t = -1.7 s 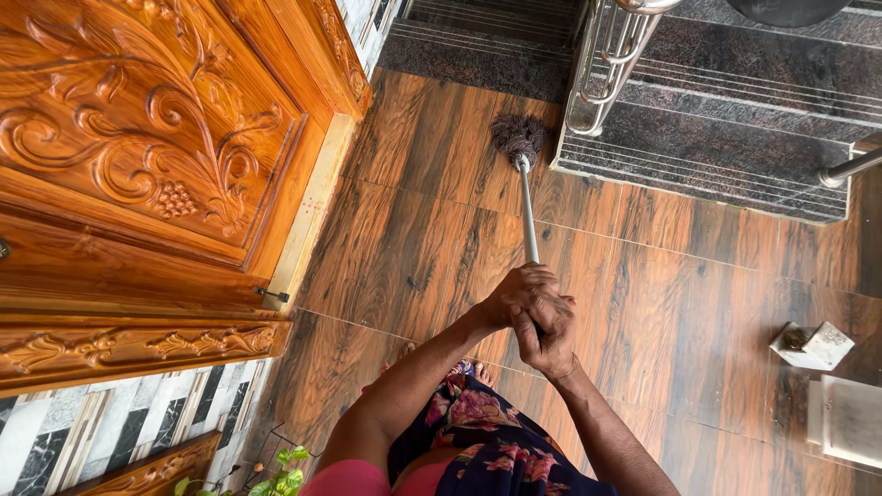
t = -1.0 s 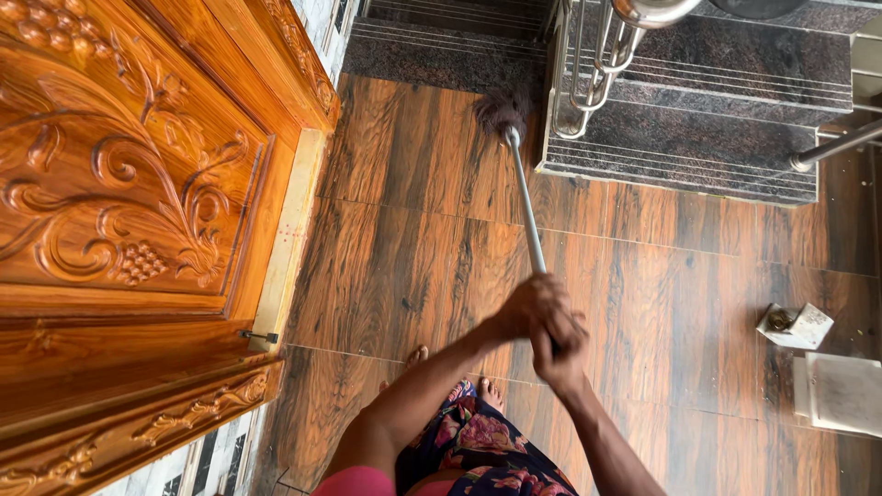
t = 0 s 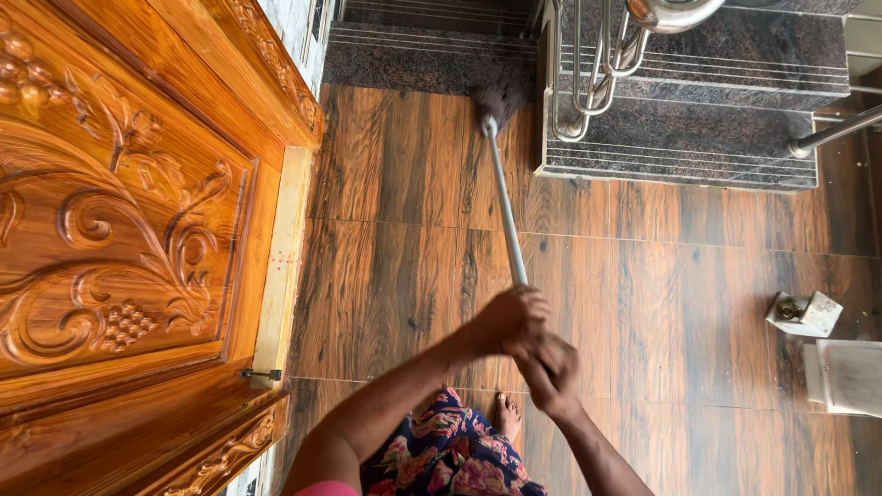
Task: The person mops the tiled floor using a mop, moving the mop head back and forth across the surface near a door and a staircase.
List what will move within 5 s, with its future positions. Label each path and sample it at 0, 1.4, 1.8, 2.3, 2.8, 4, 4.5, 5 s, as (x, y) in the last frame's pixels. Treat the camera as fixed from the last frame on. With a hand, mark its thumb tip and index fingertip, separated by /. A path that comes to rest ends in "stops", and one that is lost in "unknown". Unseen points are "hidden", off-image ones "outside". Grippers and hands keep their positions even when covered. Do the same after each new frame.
string mop with metal handle: (506, 211) (480, 124) (463, 162) (397, 106) (372, 160) (350, 150) (405, 198) (429, 206)
left hand: (556, 332)/(532, 330) (546, 211)/(531, 205) (544, 256)/(535, 259) (470, 176)/(458, 179) (458, 233)/(451, 238) (415, 204)/(406, 216) (484, 250)/(480, 266) (510, 282)/(505, 292)
right hand: (526, 348)/(517, 347) (540, 214)/(536, 210) (543, 287)/(546, 289) (455, 206)/(457, 203) (448, 293)/(454, 290) (382, 256)/(388, 251) (436, 333)/(433, 321) (431, 354)/(425, 334)

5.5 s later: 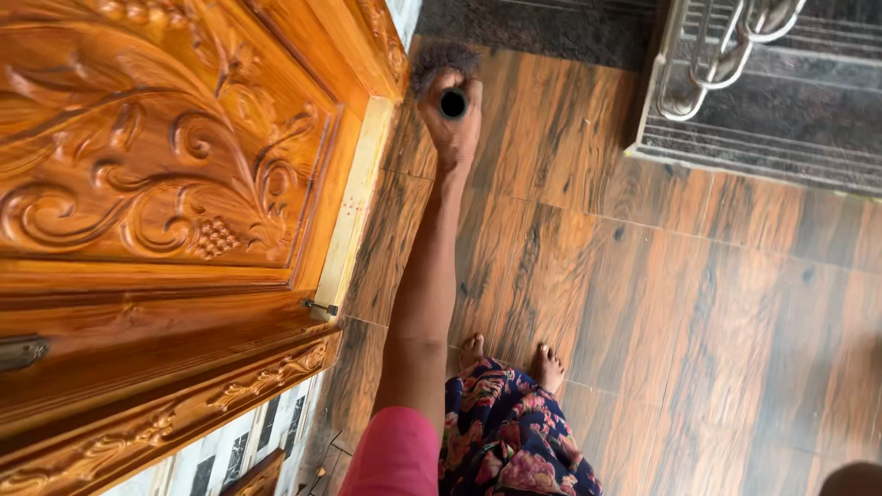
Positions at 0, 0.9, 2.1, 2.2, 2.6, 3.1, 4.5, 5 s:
string mop with metal handle: (452, 99) (494, 163) (509, 183) (507, 163) (523, 166) (537, 165) (665, 240) (672, 157)
left hand: (481, 92)/(469, 120) (556, 246)/(537, 234) (565, 252)/(537, 266) (550, 245)/(530, 250) (590, 256)/(568, 250) (566, 248)/(556, 233) (737, 372)/(733, 365) (694, 222)/(701, 222)
right hand: (539, 323)/(538, 297) (522, 255)/(525, 280) (523, 303)/(526, 305) (510, 286)/(518, 287) (558, 283)/(555, 290) (542, 279)/(546, 278) (784, 404)/(759, 396) (706, 233)/(690, 240)

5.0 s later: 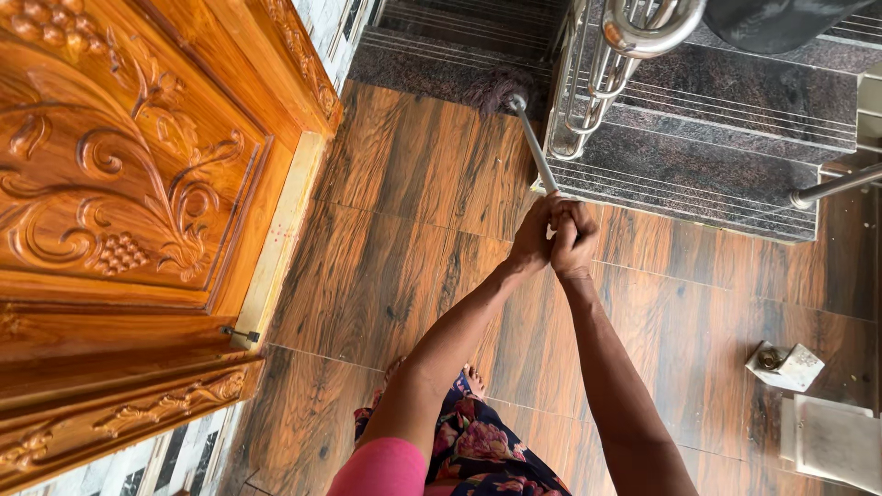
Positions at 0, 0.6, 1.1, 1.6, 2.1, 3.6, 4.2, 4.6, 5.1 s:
string mop with metal handle: (535, 150) (535, 165) (515, 155) (499, 127) (446, 144) (369, 151) (384, 148) (392, 132) (349, 154)
left hand: (562, 209)/(569, 209) (567, 235)/(556, 248) (569, 210)/(564, 203) (518, 188)/(514, 184) (481, 214)/(471, 211) (371, 199)/(374, 216) (443, 221)/(425, 231) (463, 198)/(448, 201) (427, 216)/(413, 222)
right hand: (569, 216)/(557, 224) (551, 247)/(540, 252) (544, 202)/(528, 200) (491, 188)/(488, 200) (457, 206)/(444, 208) (309, 216)/(324, 224) (398, 236)/(408, 248) (417, 195)/(425, 205) (358, 236)/(373, 236)

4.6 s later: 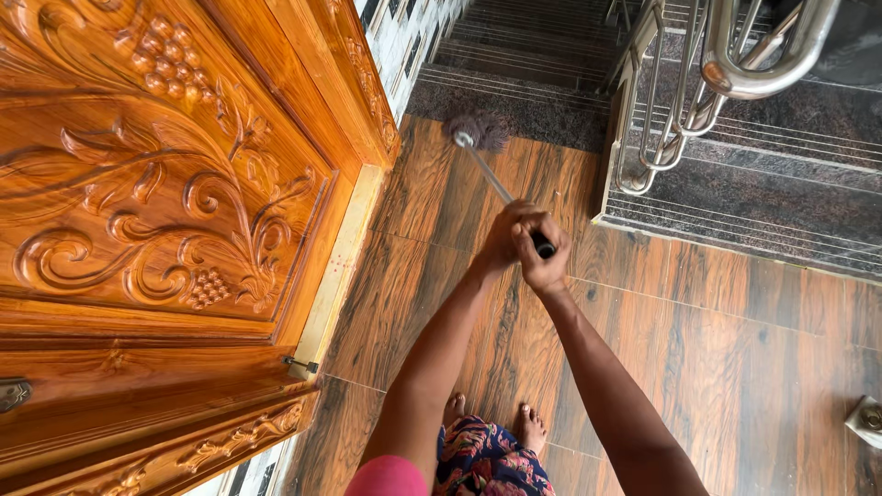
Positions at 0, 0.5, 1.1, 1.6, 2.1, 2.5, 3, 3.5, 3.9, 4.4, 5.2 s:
string mop with metal handle: (488, 172) (452, 195) (437, 168) (431, 168) (437, 195) (442, 184) (482, 221) (493, 193) (500, 213) (504, 209) (520, 219)
left hand: (552, 233)/(536, 236) (521, 251)/(506, 257) (498, 229)/(488, 238) (490, 212)/(479, 221) (500, 253)/(488, 258) (501, 253)/(491, 251) (551, 274)/(534, 279) (570, 270)/(556, 263) (570, 268)/(558, 271) (582, 268)/(572, 270) (603, 284)/(575, 286)
right hand: (518, 233)/(524, 242) (472, 274)/(486, 275) (465, 265)/(470, 263) (463, 245)/(465, 244) (471, 290)/(472, 288) (473, 277)/(473, 274) (513, 303)/(508, 301) (543, 288)/(535, 282) (542, 283)/(535, 283) (552, 290)/(542, 285) (577, 295)/(568, 294)

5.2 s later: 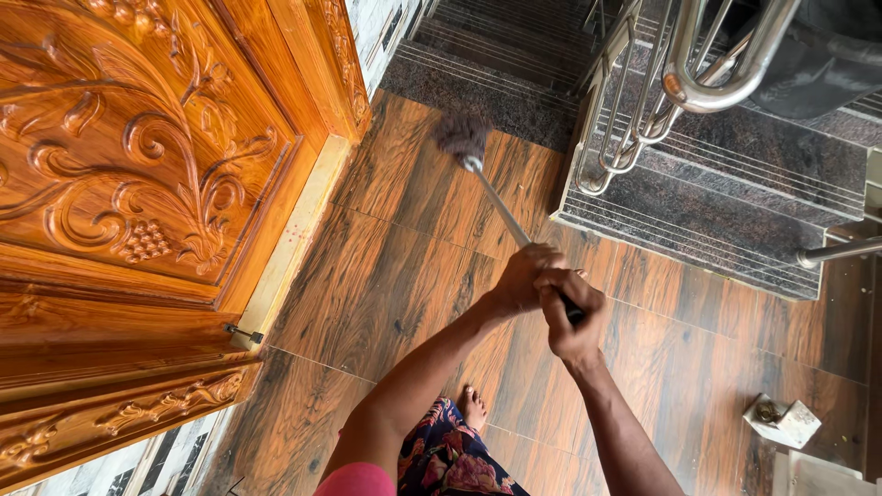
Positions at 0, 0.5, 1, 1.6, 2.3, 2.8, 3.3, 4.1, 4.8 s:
string mop with metal handle: (500, 207) (507, 192) (531, 239) (552, 233) (561, 205) (604, 250) (611, 266) (604, 281) (542, 238)
left hand: (576, 284)/(548, 283) (554, 277)/(538, 276) (611, 315)/(581, 314) (637, 338)/(620, 331) (633, 309)/(611, 301) (693, 349)/(673, 342) (660, 380)/(645, 370) (689, 388)/(658, 386) (607, 348)/(591, 342)
right hand: (549, 291)/(540, 289) (527, 288)/(521, 283) (592, 319)/(581, 319) (624, 345)/(610, 336) (616, 310)/(604, 300) (712, 355)/(707, 345) (680, 394)/(667, 380) (709, 407)/(702, 396) (616, 362)/(610, 355)

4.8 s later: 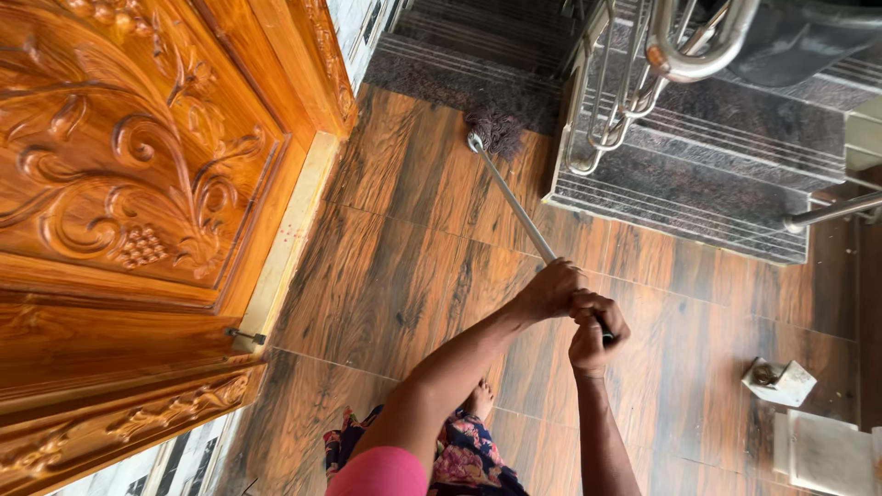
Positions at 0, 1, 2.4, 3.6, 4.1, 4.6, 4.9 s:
string mop with metal handle: (514, 204) (429, 187) (360, 184) (445, 257) (442, 229) (467, 240) (489, 240)
left hand: (586, 308)/(571, 304) (504, 271)/(494, 274) (435, 265)/(423, 268) (538, 310)/(523, 305) (532, 300)/(517, 291) (555, 301)/(546, 297) (594, 316)/(575, 311)
right hand: (592, 315)/(586, 308) (480, 299)/(478, 299) (405, 300)/(409, 300) (521, 328)/(511, 333) (505, 289)/(500, 305) (526, 319)/(521, 318) (567, 318)/(564, 328)

